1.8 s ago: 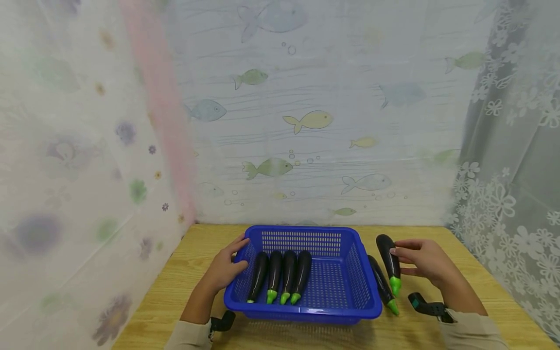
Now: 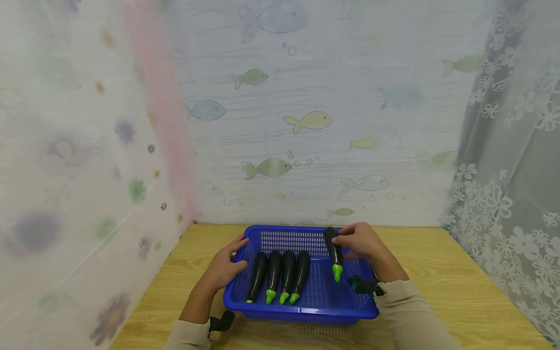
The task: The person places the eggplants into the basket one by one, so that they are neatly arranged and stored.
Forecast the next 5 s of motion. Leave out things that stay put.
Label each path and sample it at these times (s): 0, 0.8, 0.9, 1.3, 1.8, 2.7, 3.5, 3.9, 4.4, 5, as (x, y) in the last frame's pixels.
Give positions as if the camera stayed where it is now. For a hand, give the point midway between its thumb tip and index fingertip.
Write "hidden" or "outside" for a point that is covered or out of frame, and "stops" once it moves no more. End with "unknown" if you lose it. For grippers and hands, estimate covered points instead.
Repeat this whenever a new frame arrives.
dark purple eggplant with green stem: (334, 252) (323, 267) (322, 268) (321, 275) (319, 276) stops
right hand: (333, 238) (321, 250) (321, 253) (319, 260) (320, 262) (318, 262) (322, 243) (334, 232) (356, 226) (376, 238)

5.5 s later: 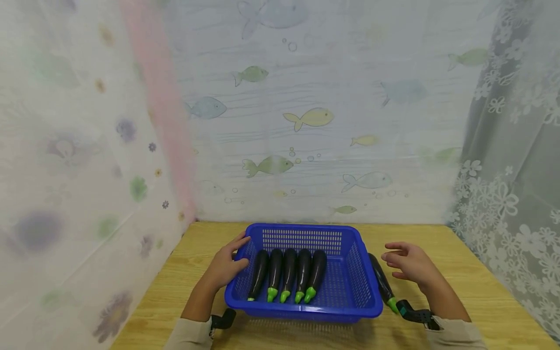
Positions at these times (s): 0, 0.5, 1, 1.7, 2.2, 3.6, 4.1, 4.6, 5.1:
dark purple eggplant with green stem: (383, 281) (383, 281) (384, 278) (391, 277) (392, 270) (370, 243) (352, 245) (332, 251) (331, 262)
right hand: (381, 250) (375, 263) (379, 264) (387, 265) (390, 257) (372, 232) (355, 233) (336, 242) (332, 257)

